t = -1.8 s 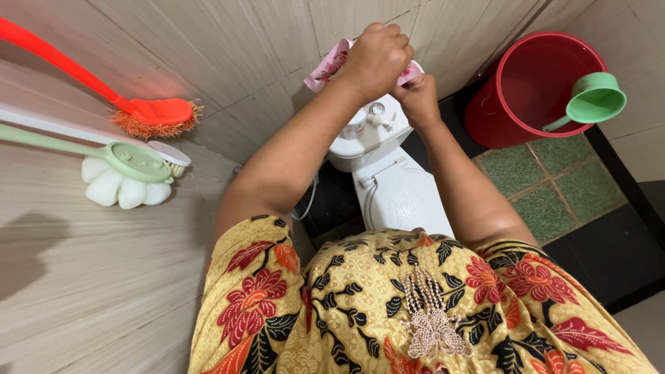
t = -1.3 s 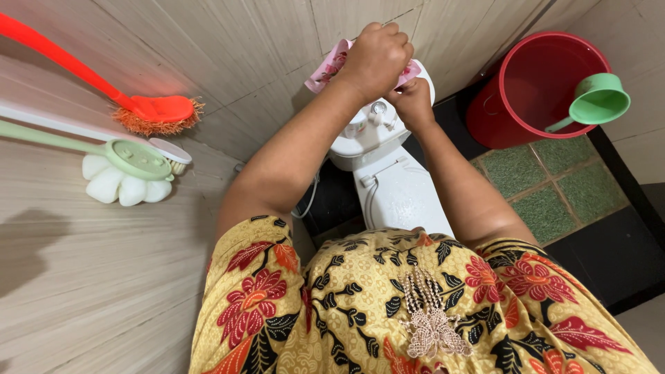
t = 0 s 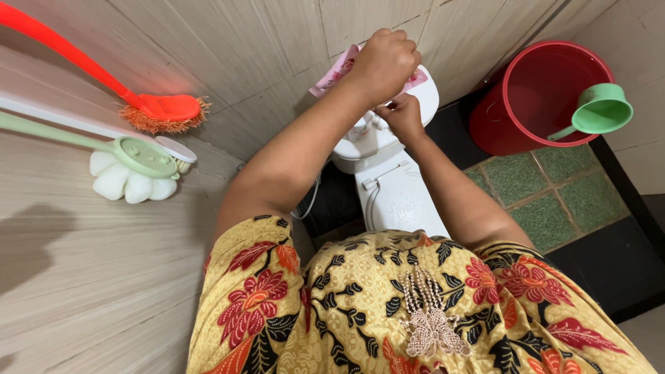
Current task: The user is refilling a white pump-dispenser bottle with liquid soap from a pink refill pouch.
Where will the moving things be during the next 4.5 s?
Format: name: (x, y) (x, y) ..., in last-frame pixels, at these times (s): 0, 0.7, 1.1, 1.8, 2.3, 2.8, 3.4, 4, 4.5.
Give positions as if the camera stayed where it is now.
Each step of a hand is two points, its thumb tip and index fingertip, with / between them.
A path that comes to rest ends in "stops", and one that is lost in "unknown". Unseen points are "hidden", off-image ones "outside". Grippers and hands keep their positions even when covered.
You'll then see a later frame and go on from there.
right hand: (372, 107)/(373, 102) (392, 79)/(395, 81) (381, 86)/(385, 80) (373, 100)/(376, 99) (370, 104)/(372, 103) (367, 106)/(370, 108) (408, 77)/(409, 74) (384, 90)/(385, 90) (373, 103)/(374, 104)

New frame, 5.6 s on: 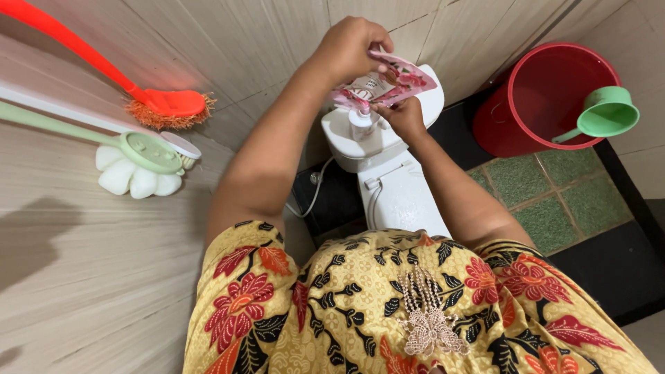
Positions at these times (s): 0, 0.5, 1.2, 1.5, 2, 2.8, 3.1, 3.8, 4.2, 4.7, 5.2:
left hand: (382, 72)/(387, 49) (408, 65)/(405, 52) (397, 62)/(399, 55) (393, 60)/(393, 58) (390, 56)/(391, 55) (398, 58)/(397, 59) (401, 59)/(401, 59) (391, 63)/(393, 55) (386, 67)/(388, 63) (376, 78)/(381, 75) (365, 88)/(370, 86)
right hand: (373, 107)/(374, 101) (411, 60)/(404, 61) (394, 69)/(400, 69) (386, 75)/(397, 68) (372, 86)/(380, 63) (365, 102)/(378, 74) (364, 104)/(375, 78) (391, 98)/(405, 69) (386, 59)/(390, 51) (390, 68)/(401, 61) (401, 55)/(404, 57)

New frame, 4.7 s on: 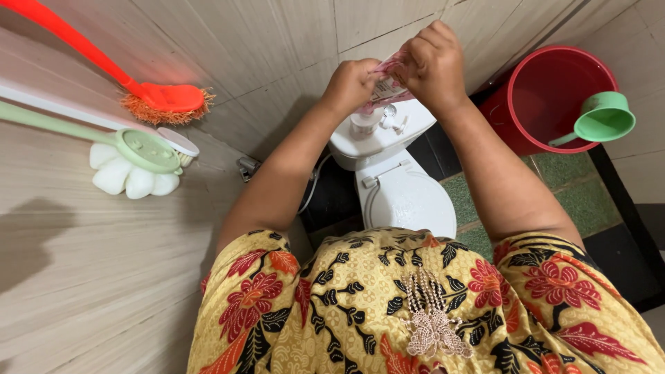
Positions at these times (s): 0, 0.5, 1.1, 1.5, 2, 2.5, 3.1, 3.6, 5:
pink floral soap refill pouch: (389, 79) (389, 81) (377, 88) (376, 90) (378, 89) (379, 88) (376, 89) (373, 90) (367, 96)
left hand: (381, 75)/(386, 72) (368, 85)/(374, 83) (370, 94)/(372, 77) (371, 106)/(370, 89) (351, 98)/(363, 93) (353, 99)/(354, 97) (369, 96)/(369, 91) (367, 95)/(364, 90) (367, 99)/(355, 95)
right hand: (396, 65)/(408, 58) (408, 52)/(411, 55) (383, 75)/(390, 76) (390, 72)/(395, 74) (400, 70)/(402, 69) (403, 69)/(403, 68) (384, 75)/(391, 75) (385, 75)/(389, 75) (378, 86)/(382, 85)

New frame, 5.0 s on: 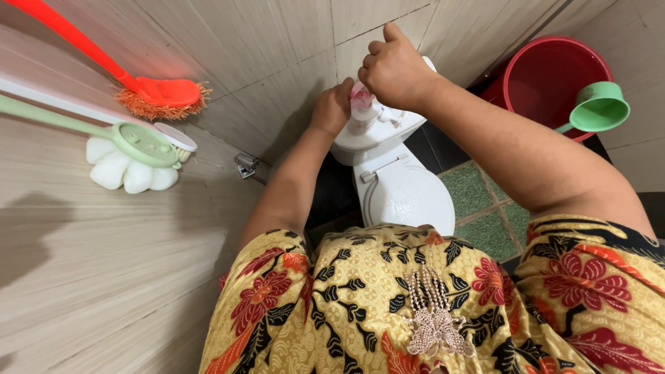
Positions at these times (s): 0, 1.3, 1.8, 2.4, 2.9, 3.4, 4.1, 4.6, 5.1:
pink floral soap refill pouch: (364, 91) (390, 83) (393, 83) (394, 89) (390, 92) (388, 88) (395, 83) stops
left hand: (364, 94)/(352, 90) (359, 98)/(351, 94) (354, 101)/(353, 97) (359, 106)/(359, 96) (360, 105)/(358, 97) (355, 101)/(358, 91) (361, 108)/(358, 88) stops
right hand: (374, 80)/(378, 79) (386, 94)/(383, 80) (376, 94)/(378, 92) (367, 105)/(369, 93) (363, 108)/(363, 99) (362, 105)/(364, 94) (367, 102)/(375, 86) stops

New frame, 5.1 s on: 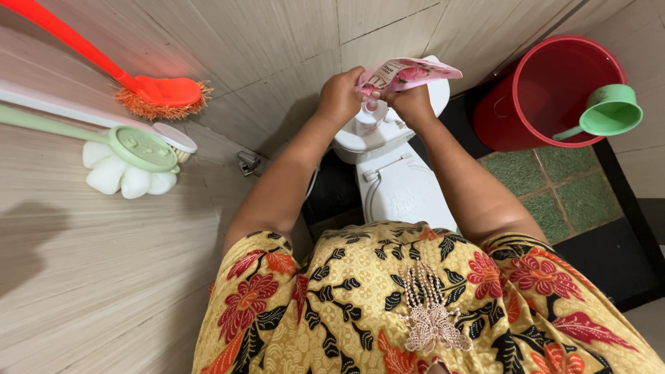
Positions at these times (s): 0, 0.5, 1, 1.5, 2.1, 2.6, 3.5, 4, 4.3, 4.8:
pink floral soap refill pouch: (403, 75) (398, 75) (395, 74) (394, 66) (398, 73) (397, 64) (397, 61) stops
left hand: (369, 95)/(364, 77) (374, 89)/(371, 84) (373, 91)/(369, 82) (372, 96)/(370, 77) (379, 81)/(373, 72) (381, 85)/(374, 50) (399, 60)/(400, 35) (406, 60)/(402, 43) (403, 65)/(398, 47) (402, 66)/(387, 47)
right hand: (372, 93)/(382, 77) (372, 98)/(381, 78) (373, 99)/(380, 83) (380, 93)/(386, 88) (378, 94)/(385, 87) (381, 91)/(387, 86) (379, 91)/(386, 87) (379, 91)/(386, 85) (379, 91)/(385, 83) (379, 92)/(382, 91)

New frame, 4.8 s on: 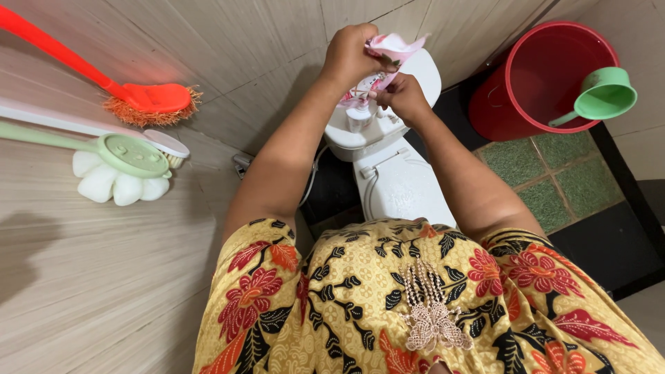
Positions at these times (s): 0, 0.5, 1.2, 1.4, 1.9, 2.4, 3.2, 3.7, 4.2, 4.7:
pink floral soap refill pouch: (384, 60) (383, 58) (384, 49) (389, 52) (393, 51) (393, 49) (399, 53) (396, 56) (395, 60) (395, 62)
left hand: (391, 68)/(375, 50) (367, 88)/(360, 69) (358, 99)/(353, 76) (358, 89)/(350, 82) (365, 87)/(354, 76) (365, 87)/(351, 76) (368, 97)/(356, 82) (367, 92)/(355, 83) (367, 91)/(362, 81) (369, 89)/(363, 83)
right hand: (370, 94)/(373, 93) (376, 89)/(374, 89) (382, 85)/(379, 85) (382, 83)/(379, 83) (385, 81)/(381, 81) (384, 82)/(380, 82) (380, 94)/(380, 86) (371, 99)/(371, 88) (375, 96)/(372, 91) (370, 92)/(367, 84)

